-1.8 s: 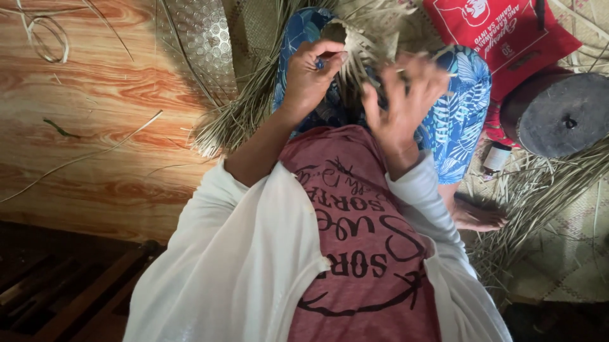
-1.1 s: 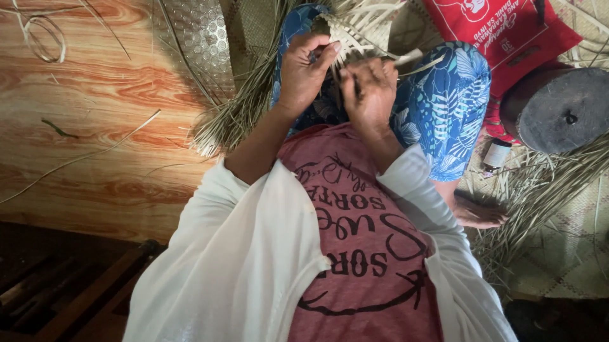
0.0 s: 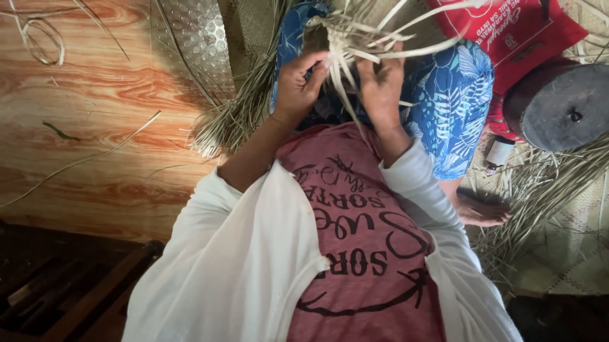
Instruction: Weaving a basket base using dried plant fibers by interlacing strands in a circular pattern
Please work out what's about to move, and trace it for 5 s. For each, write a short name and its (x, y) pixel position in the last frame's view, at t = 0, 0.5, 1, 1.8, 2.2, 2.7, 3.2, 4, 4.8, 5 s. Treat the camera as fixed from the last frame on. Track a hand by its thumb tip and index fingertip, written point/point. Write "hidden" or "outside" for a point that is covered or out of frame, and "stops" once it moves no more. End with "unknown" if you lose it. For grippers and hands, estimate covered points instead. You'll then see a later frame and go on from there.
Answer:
small woven fiber basket: (344, 40) (340, 40) (341, 36) (339, 26) (347, 24) (342, 25) (346, 31) (345, 34) (347, 28) (347, 28)
left hand: (327, 65)/(332, 53) (328, 58)/(330, 68) (335, 62)/(338, 54) (321, 26)/(326, 38) (325, 46)/(327, 29) (324, 35)/(324, 31) (323, 35)/(323, 30) (312, 22)/(323, 24) (309, 24)/(325, 37) (323, 36)/(328, 37)
right hand: (362, 56)/(359, 45) (347, 61)/(352, 44) (352, 37)/(352, 31) (333, 64)/(336, 51) (343, 56)/(345, 49) (337, 59)/(339, 60) (331, 73)/(330, 79) (330, 78)/(330, 83) (336, 65)/(338, 61) (340, 62)/(345, 54)

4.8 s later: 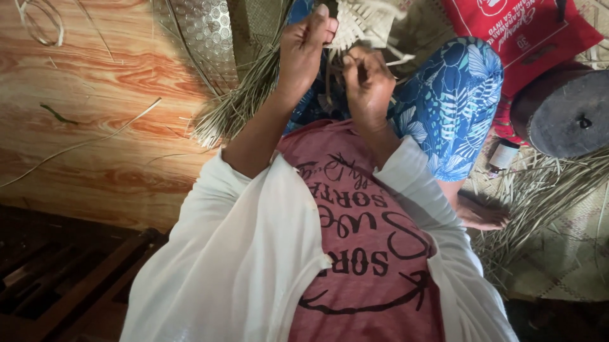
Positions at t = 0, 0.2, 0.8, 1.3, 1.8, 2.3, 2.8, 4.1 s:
left hand: (323, 17)/(338, 30) (335, 30)/(341, 30) (341, 34)/(341, 27) (333, 32)/(335, 35) (342, 45)/(340, 38) (343, 45)/(340, 37) (342, 45)/(344, 46) (341, 30)/(336, 24)
right hand: (347, 61)/(350, 56) (352, 57)/(357, 50) (337, 63)/(340, 72) (336, 81)/(333, 80) (393, 39)/(408, 10) (377, 29)/(388, 15) (369, 41)/(389, 39) (341, 56)/(343, 60)

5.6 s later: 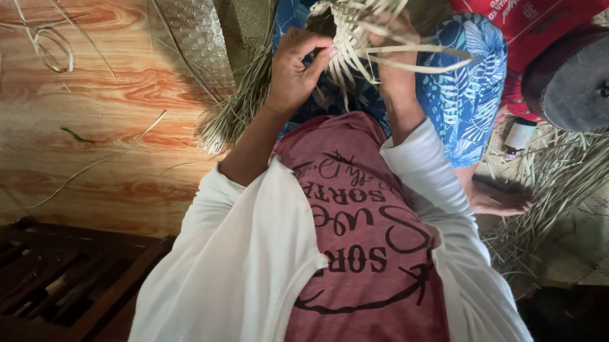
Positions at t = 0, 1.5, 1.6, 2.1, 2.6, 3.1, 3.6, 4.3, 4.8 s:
small woven fiber basket: (350, 27) (348, 29) (347, 32) (351, 36) (350, 36) (354, 31) (347, 14) (342, 19) (342, 21)
left hand: (334, 52)/(331, 48) (343, 48)/(343, 42) (343, 50)/(341, 49) (349, 53)/(345, 55) (350, 56)/(348, 61) (335, 54)/(333, 50) (316, 26)/(321, 7) (321, 29)/(321, 21) (315, 21)/(319, 25)
right hand: (367, 29)/(372, 11) (360, 37)/(371, 22) (362, 35)/(369, 27) (363, 48)/(372, 32) (373, 30)/(382, 24) (389, 6)/(387, 16) (346, 62)/(341, 48) (323, 56)/(325, 64) (325, 70)/(320, 75)

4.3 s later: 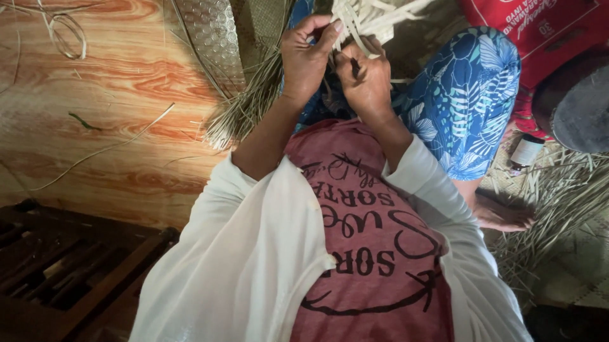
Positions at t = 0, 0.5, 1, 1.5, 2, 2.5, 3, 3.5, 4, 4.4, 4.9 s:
left hand: (340, 29)/(341, 22) (335, 22)/(338, 26) (333, 25)/(335, 25) (334, 18)/(338, 13) (340, 34)/(338, 23) (339, 33)/(340, 21) (347, 55)/(346, 45) (348, 53)/(347, 46) (348, 51)/(346, 53) (352, 50)/(352, 37) (348, 51)/(350, 40)
right hand: (340, 57)/(342, 65) (341, 71)/(336, 75) (343, 80)/(339, 81) (348, 73)/(347, 74) (344, 56)/(353, 44) (385, 37)/(383, 26) (359, 43)/(381, 17) (375, 31)/(385, 15) (374, 34)/(380, 23) (376, 33)/(381, 31) (377, 32)/(393, 12)

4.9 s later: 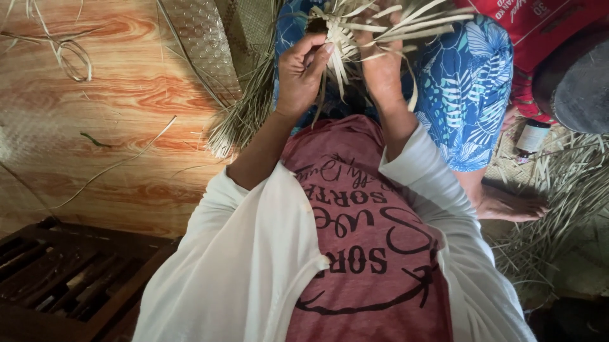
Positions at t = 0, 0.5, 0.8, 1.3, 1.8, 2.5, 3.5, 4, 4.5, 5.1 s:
small woven fiber basket: (343, 30) (343, 27) (350, 27) (344, 16) (346, 12) (351, 16) (353, 15) (356, 15) (353, 21) (354, 27)
left hand: (331, 50)/(333, 39) (337, 50)/(337, 51) (336, 55)/(336, 38) (320, 24)/(319, 15) (324, 29)/(321, 13) (330, 31)/(329, 24) (328, 27)/(330, 24) (328, 43)/(330, 27) (334, 39)/(326, 34) (327, 32)/(325, 35)
right hand: (360, 28)/(375, 6) (363, 29)/(372, 16) (367, 18)/(371, 8) (359, 55)/(362, 44) (338, 59)/(339, 50) (335, 63)/(340, 71) (346, 64)/(345, 57) (339, 55)/(342, 50) (331, 60)/(336, 64) (334, 77)/(331, 79)

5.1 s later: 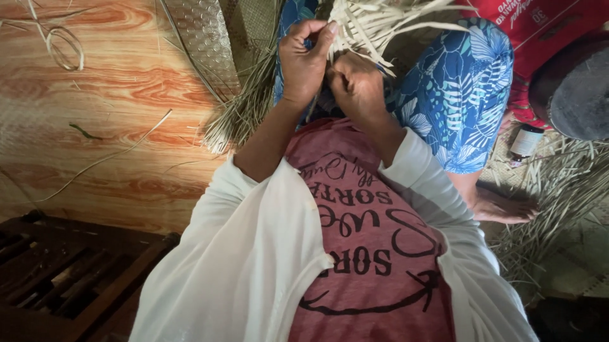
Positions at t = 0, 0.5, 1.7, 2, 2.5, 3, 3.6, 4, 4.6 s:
small woven fiber basket: (362, 25) (360, 26) (347, 29) (347, 30) (348, 28) (362, 18) (340, 8) (342, 8) (351, 8)
left hand: (335, 29)/(333, 32) (343, 45)/(337, 35) (340, 53)/(337, 48) (340, 55)/(337, 47) (343, 49)/(340, 55) (331, 28)/(334, 18) (319, 8)/outside (306, 5)/(323, 1) (330, 15)/outside
right hand: (339, 74)/(336, 76) (378, 29)/(376, 24) (364, 32)/(362, 18) (363, 33)/(364, 20) (366, 31)/(367, 22) (412, 16)/(407, 18) (332, 34)/(338, 31) (333, 36)/(340, 38) (331, 38)/(338, 37)

